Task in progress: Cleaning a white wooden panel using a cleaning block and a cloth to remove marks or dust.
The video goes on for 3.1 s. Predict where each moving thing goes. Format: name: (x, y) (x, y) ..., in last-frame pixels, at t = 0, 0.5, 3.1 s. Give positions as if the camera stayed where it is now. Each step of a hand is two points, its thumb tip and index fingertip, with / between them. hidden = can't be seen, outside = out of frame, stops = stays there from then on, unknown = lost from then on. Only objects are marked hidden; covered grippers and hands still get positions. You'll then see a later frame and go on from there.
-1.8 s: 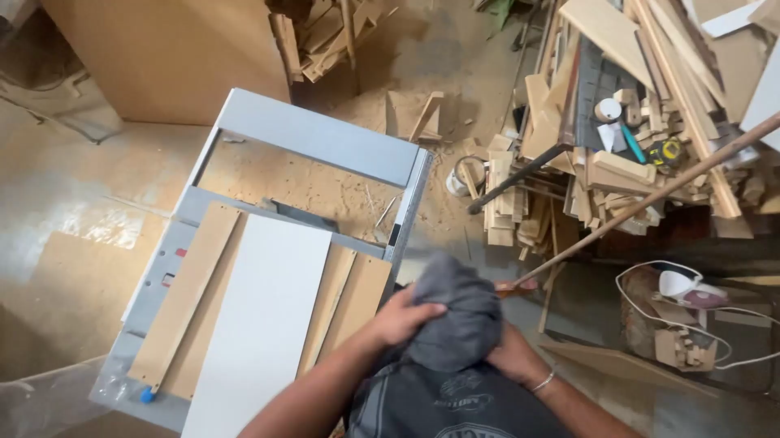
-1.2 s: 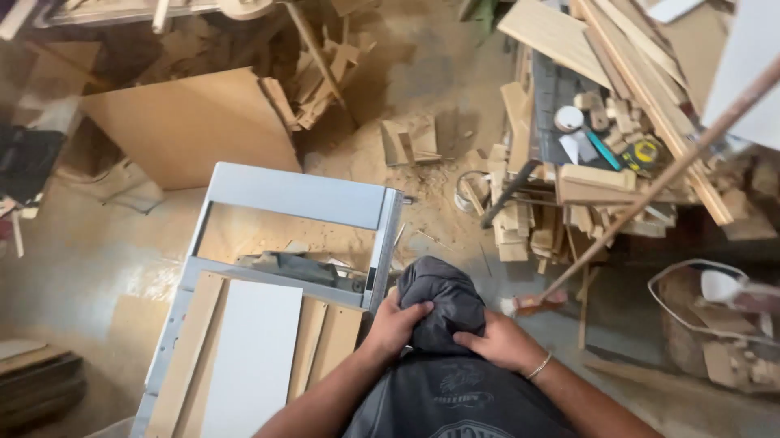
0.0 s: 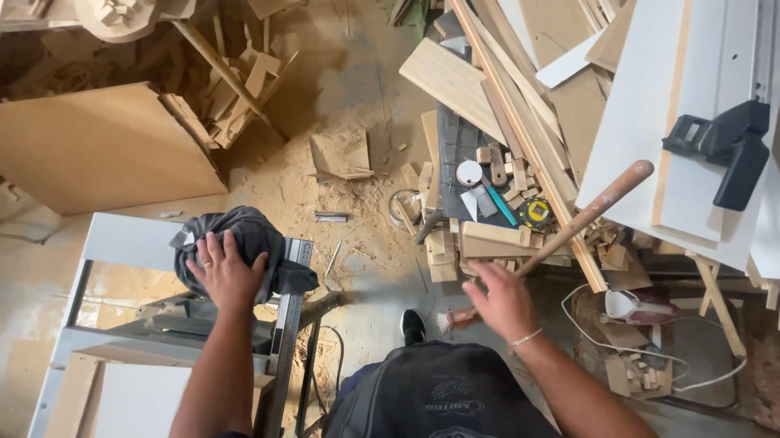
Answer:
long white wooden panel: (140, 408) (140, 408) outside
small gray sandpaper sheet: (478, 202) (474, 196) (268, 327)
left hand: (267, 257)/(227, 233) (294, 308)/(273, 292) outside
right hand: (463, 286)/(465, 268) (465, 209)/(480, 210) (287, 333)/(275, 337)

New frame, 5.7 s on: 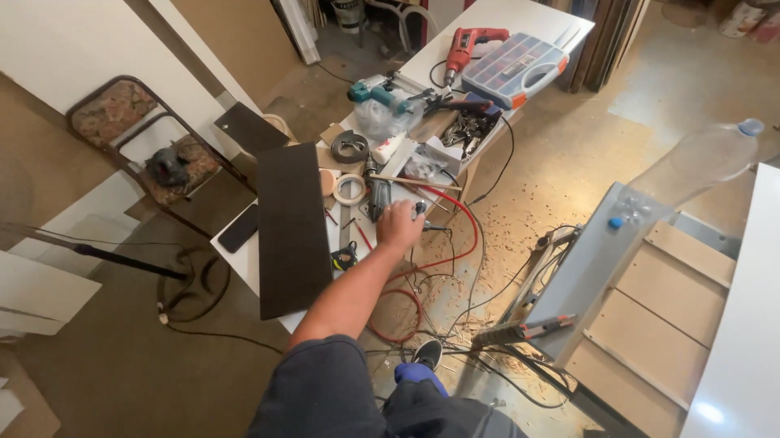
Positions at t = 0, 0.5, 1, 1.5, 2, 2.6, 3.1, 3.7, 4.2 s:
small gray sandpaper sheet: hidden hidden (606, 377) (572, 292) (574, 361) (613, 318) (578, 308) (570, 330) (643, 423)
small white block: (397, 158) (400, 152) (403, 138) (543, 291) (573, 340) (596, 286) (570, 296) (584, 298) (679, 409)
left hand: (423, 219)/(414, 212) (407, 178)/(395, 170) (400, 157)/(391, 157) (550, 294)/(559, 300) (565, 347)/(555, 346) (602, 312)/(596, 316) (564, 304)/(579, 309) (570, 319)/(590, 303) (635, 427)/(652, 418)

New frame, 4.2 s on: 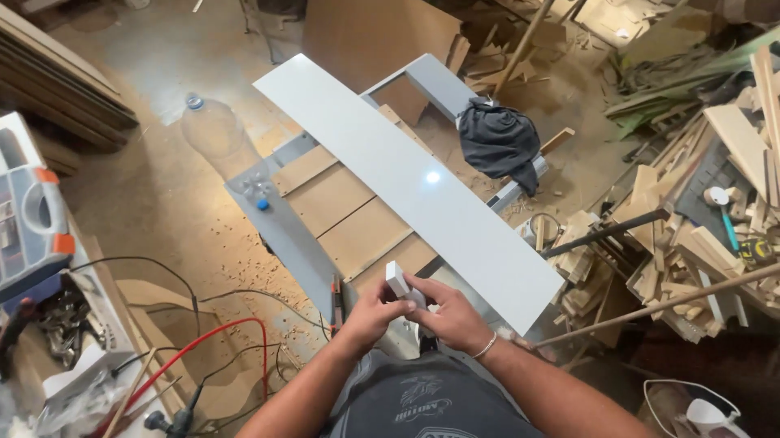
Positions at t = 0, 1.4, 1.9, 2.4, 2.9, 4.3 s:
long white wooden panel: (414, 185) (411, 130) (398, 120) (392, 120) (383, 112) (383, 110)
small gray sandpaper sheet: (414, 298) (522, 218) (489, 201) (447, 155) (417, 131) (415, 130)
small white block: (403, 287) (521, 219) (485, 199) (444, 153) (414, 128) (410, 131)
left hand: (416, 307)/(413, 285) (448, 185)/(422, 163) (457, 182)/(418, 154) (453, 189)/(414, 163) (450, 182)/(413, 157) (450, 189)/(414, 146)
right hand: (402, 306)/(405, 273) (529, 211)/(521, 211) (486, 210)/(487, 195) (445, 164)/(445, 153) (414, 139)/(414, 125) (425, 137)/(414, 128)

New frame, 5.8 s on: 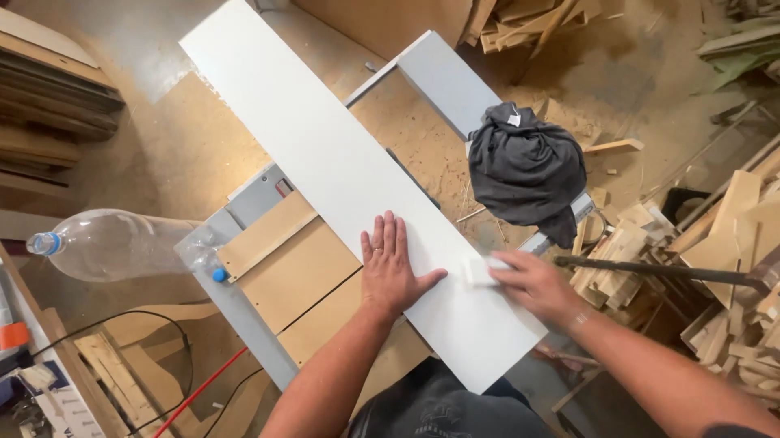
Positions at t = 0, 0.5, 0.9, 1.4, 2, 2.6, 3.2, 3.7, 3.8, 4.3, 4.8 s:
long white wooden panel: (360, 189) (373, 196) (377, 204) (343, 195) (348, 178) (347, 173) (348, 180) (349, 173) (356, 183) (351, 169) (345, 164)
small gray sandpaper sheet: (490, 271) (422, 193) (490, 264) (418, 206) (473, 249) (467, 244) (495, 280) (353, 126) (386, 154) (411, 181) (527, 292)
small white block: (481, 271) (415, 192) (482, 264) (410, 206) (466, 249) (460, 243) (486, 279) (346, 127) (379, 154) (403, 182) (518, 292)
left hand: (448, 273)/(401, 222) (447, 272)/(399, 220) (445, 289)/(427, 252) (481, 356)/(472, 293) (467, 308)/(424, 254) (468, 310)/(423, 252) (468, 316)/(422, 255) (470, 313)/(426, 253) stops
right hand: (505, 284)/(490, 273) (428, 204)/(417, 191) (498, 283)/(489, 268) (423, 220)/(414, 208) (481, 264)/(470, 252) (470, 256)/(463, 246) (500, 296)/(492, 283) (361, 139)/(349, 129) (392, 166)/(382, 155) (418, 193)/(409, 186) (532, 310)/(522, 297)

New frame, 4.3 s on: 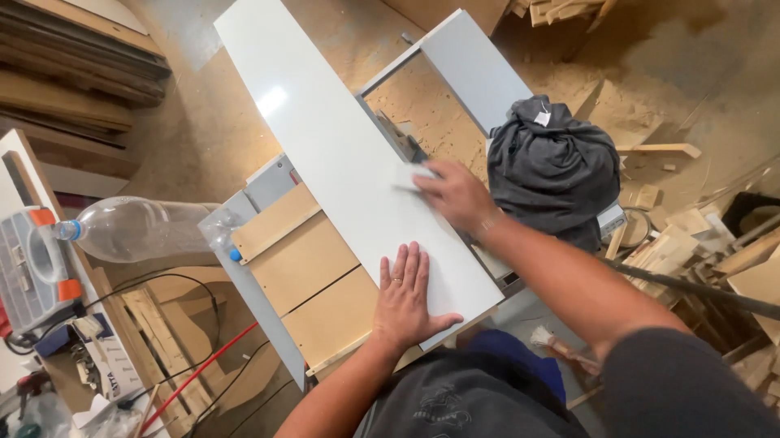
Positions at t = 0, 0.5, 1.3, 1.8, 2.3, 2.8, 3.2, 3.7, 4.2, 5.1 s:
long white wooden panel: (353, 164) (346, 160) (360, 194) (365, 199) (361, 198) (384, 237) (386, 239) (422, 279) (464, 326) (427, 272)
small gray sandpaper sheet: (418, 178) (528, 305) (424, 354) (465, 318) (503, 294) (507, 308) (492, 333) (558, 370) outside (428, 181)
small white block: (409, 178) (519, 303) (418, 351) (459, 314) (499, 287) (503, 301) (487, 328) (553, 364) (612, 436) (420, 180)
left hand: (464, 319)/(426, 255) (467, 321)/(427, 254) (439, 291)/(453, 272) (439, 295)/(453, 273) (439, 297)/(453, 273) (477, 381)/(487, 359) (385, 256)/(342, 218) (393, 301)/(384, 311) (418, 310)/(389, 263) (445, 283)/(407, 228)
right hand: (424, 190)/(415, 183) (532, 323)/(523, 309) (419, 366)/(418, 360) (465, 332)/(463, 327) (494, 308)/(503, 297) (510, 316)/(504, 293) (498, 352)/(494, 324) (561, 392)/(558, 362) outside/(615, 431) (430, 195)/(424, 182)

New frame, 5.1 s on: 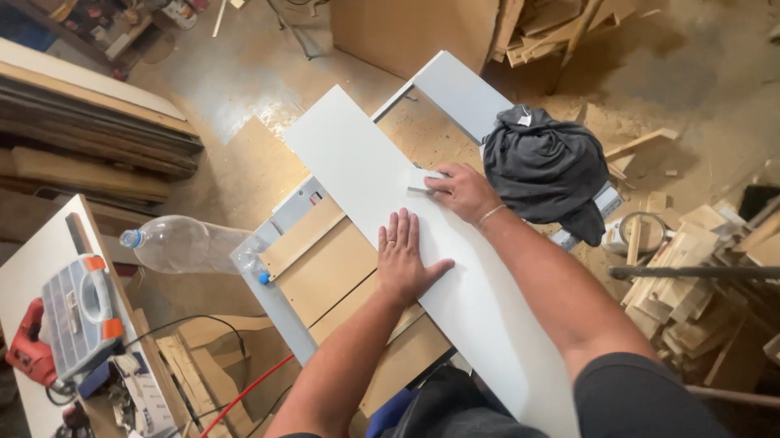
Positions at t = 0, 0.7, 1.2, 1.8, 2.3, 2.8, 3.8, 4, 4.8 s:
long white wooden panel: (436, 255) (422, 233) (424, 232) (418, 229) (419, 231) (416, 239) (424, 230) (420, 232) (439, 261)
small gray sandpaper sheet: (429, 181) (387, 149) (443, 214) (458, 228) (468, 238) (415, 189) (506, 265) (427, 190) (553, 306)
small white block: (422, 181) (380, 149) (436, 215) (451, 229) (461, 240) (407, 189) (498, 265) (421, 191) (550, 303)
left hand: (454, 261)/(414, 219) (444, 260)/(407, 217) (448, 263)/(412, 219) (444, 260)/(406, 219) (445, 262)/(408, 221) (445, 268)/(405, 223) (443, 261)/(407, 219) (443, 262)/(406, 221) (379, 222)/(358, 209)
right hand: (433, 193)/(425, 183) (392, 158)/(385, 150) (456, 227)/(446, 219) (470, 239)/(459, 233) (476, 253)/(466, 243) (425, 200)/(416, 190) (516, 284)/(504, 272) (434, 203)/(424, 194) (557, 302)/(548, 286)

